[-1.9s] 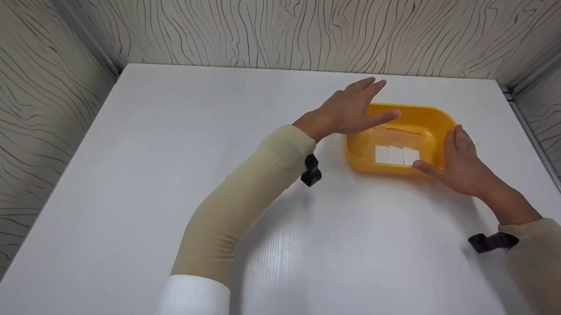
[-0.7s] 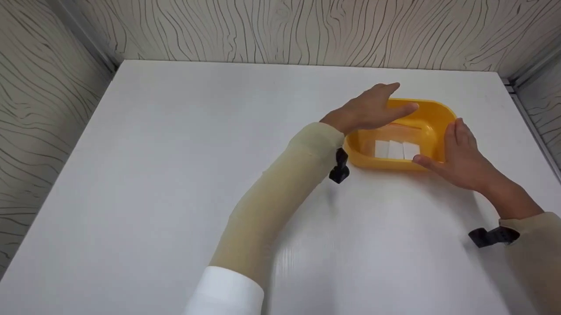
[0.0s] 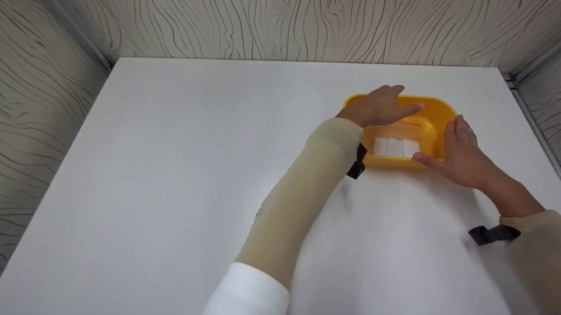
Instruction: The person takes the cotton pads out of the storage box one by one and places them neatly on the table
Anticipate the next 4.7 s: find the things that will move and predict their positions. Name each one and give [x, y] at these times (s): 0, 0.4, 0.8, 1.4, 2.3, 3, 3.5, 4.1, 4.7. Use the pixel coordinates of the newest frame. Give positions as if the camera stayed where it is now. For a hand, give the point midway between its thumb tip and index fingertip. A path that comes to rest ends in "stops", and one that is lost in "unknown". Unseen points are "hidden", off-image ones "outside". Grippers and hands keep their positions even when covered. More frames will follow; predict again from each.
left hand: [419, 107] [420, 117] [419, 125] [412, 136] [418, 124] [425, 127] [424, 136] [424, 139] [416, 137]

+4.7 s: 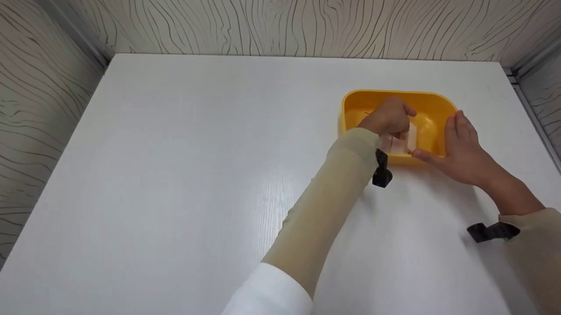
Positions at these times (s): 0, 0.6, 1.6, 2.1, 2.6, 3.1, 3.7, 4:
cotton pad in clear zip bag: [408, 134] [409, 132] [414, 120] [408, 116] [400, 111] [390, 107] [381, 102] hidden
left hand: [416, 133] [415, 130] [418, 117] [412, 113] [402, 110] [391, 104] [381, 101] unknown

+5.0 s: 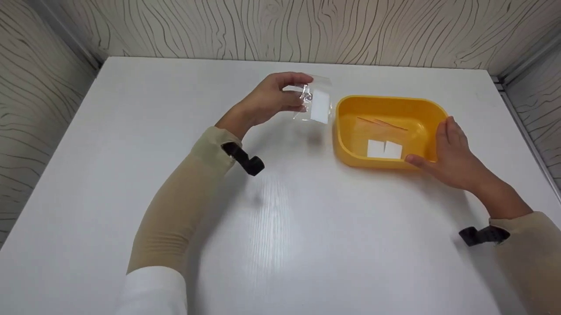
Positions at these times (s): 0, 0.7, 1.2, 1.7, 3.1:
cotton pad in clear zip bag: [315, 101] [282, 102] [257, 108] [241, 111] hidden
left hand: [316, 100] [280, 103] [255, 109] [240, 111] unknown

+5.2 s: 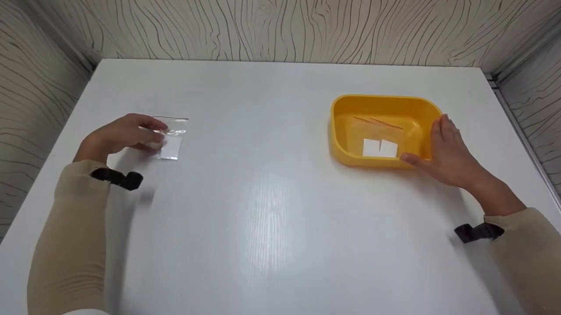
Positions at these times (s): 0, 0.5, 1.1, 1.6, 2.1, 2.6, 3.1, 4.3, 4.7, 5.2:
left hand: [173, 143] [169, 135] [162, 129] [158, 120] [161, 115] [171, 109] [185, 105] [213, 101] [224, 101] [241, 100]

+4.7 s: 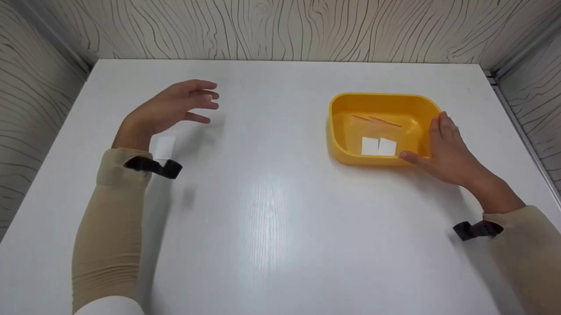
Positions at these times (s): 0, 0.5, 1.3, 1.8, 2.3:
left hand: [222, 101] [239, 100] [286, 97] [312, 97] unknown

